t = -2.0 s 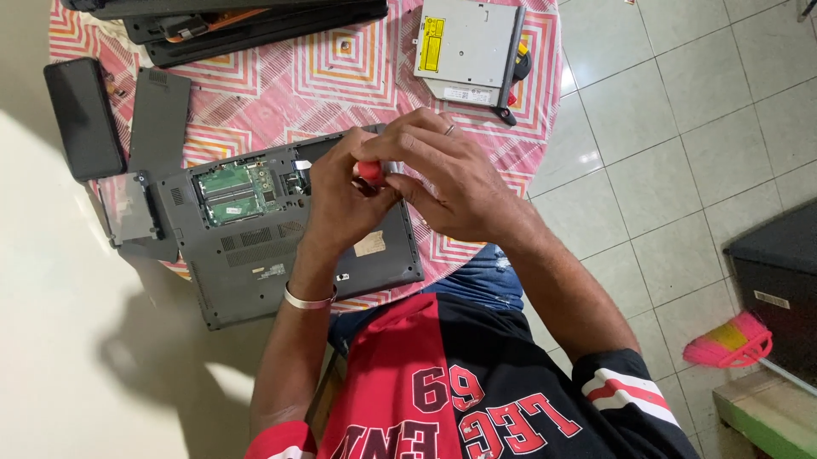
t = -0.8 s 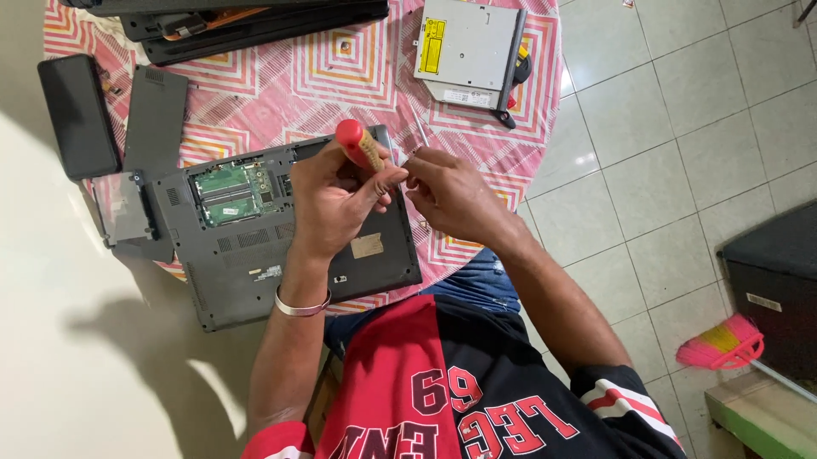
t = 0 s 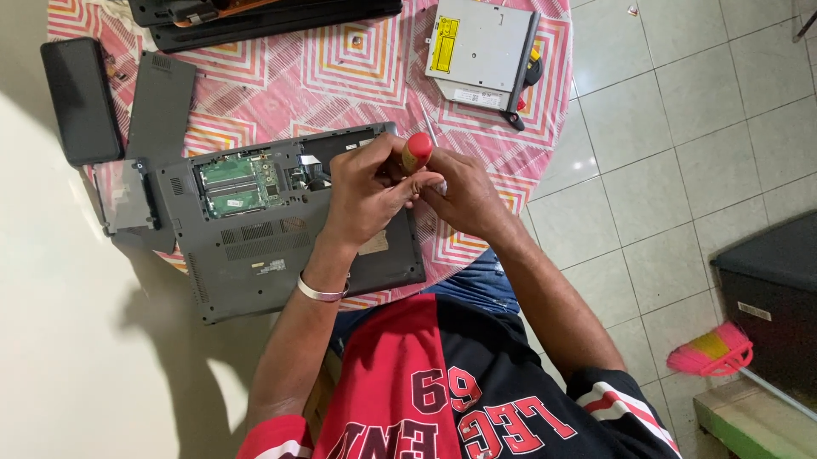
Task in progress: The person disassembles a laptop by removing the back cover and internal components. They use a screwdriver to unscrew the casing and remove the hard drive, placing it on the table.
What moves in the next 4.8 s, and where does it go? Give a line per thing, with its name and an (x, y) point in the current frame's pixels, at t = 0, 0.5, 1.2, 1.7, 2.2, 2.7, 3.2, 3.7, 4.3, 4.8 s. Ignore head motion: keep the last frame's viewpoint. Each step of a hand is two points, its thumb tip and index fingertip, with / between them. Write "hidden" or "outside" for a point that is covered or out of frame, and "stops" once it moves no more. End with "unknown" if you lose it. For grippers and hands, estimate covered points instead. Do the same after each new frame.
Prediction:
red and tan screwdriver: (414, 157) (437, 148) (440, 164) (437, 171) (453, 234) (415, 231) (417, 232) (420, 237) (477, 201) (413, 208)
left hand: (437, 175)/(419, 162) (405, 161)/(402, 141) (395, 167)/(404, 167) (396, 169)/(405, 169) (395, 171)/(404, 169) (396, 169)/(401, 169) (394, 174)/(398, 171) (394, 176)/(398, 173) (395, 174)/(400, 171) (392, 171)/(402, 168)
right hand: (414, 184)/(412, 170) (423, 177)/(418, 170) (410, 184)/(409, 178) (406, 190)/(408, 184) (436, 196)/(432, 208) (398, 188)/(408, 191) (404, 187)/(409, 184) (400, 192)/(408, 192) (426, 164)/(430, 160) (406, 174)/(418, 171)

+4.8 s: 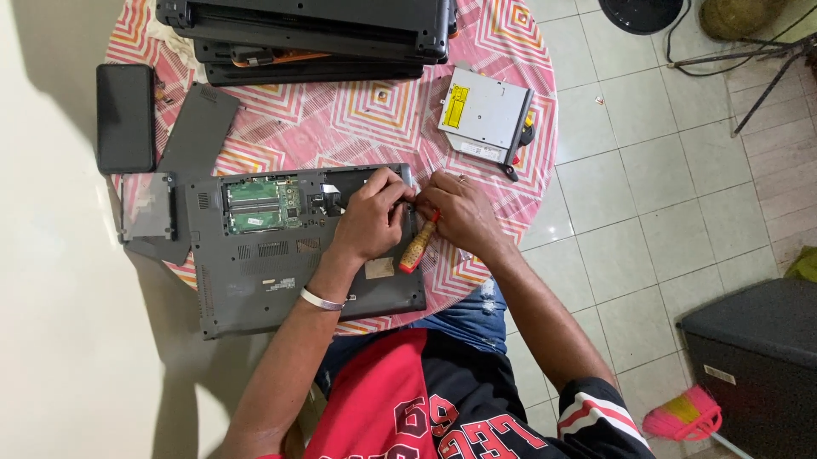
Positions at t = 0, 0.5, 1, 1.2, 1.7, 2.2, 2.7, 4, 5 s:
red and tan screwdriver: (421, 237) (466, 210) (474, 210) (482, 230) (462, 245) (470, 242) (480, 222) (435, 72) (428, 54)
dark gray laptop back cover: (304, 249) (304, 249) (318, 235) (310, 240) (314, 254) (294, 257) (294, 267) (267, 107) (280, 73)
left hand: (404, 203)/(414, 202) (417, 232)/(391, 201) (412, 218)/(391, 187) (405, 216)/(381, 180) (268, 214)/(251, 198) (164, 291)/(146, 276) (152, 296)/(146, 266) (99, 138)/(121, 172) (216, 242)/(192, 221)
right hand: (417, 207)/(428, 205) (474, 184)/(479, 182) (481, 179)/(484, 176) (478, 192)/(479, 191) (394, 273)/(393, 245) (399, 272)/(400, 242) (429, 249)/(416, 241) (396, 125)/(407, 136) (394, 100)/(397, 102)

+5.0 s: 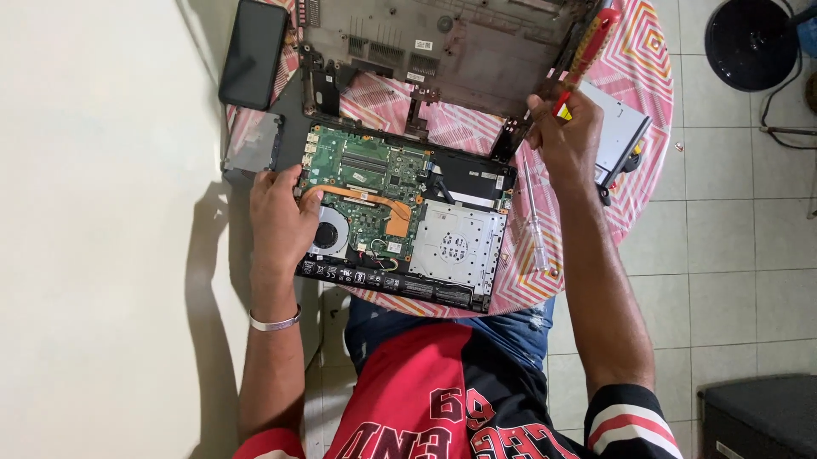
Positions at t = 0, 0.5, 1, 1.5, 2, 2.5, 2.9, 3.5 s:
red and tan screwdriver: (585, 59) (593, 70) (613, 95) (527, 253) (495, 284) (481, 294) (491, 300) (481, 299)
dark gray laptop back cover: (440, 45) (437, 42) (436, 73) stops
left hand: (317, 193)/(298, 167) (310, 228)/(292, 219) (307, 245)/(289, 228) (310, 266)/(283, 230) (295, 259)/(280, 230) (291, 258)/(277, 232) (301, 263)/(283, 239) (309, 304)/(308, 286)
right hand: (532, 96)/(533, 99) (538, 100)/(545, 102) (563, 124)/(560, 108) (516, 274)/(514, 276) (477, 305)/(483, 290) (465, 313)/(495, 317) (471, 316)/(496, 320) (463, 317)/(497, 324)

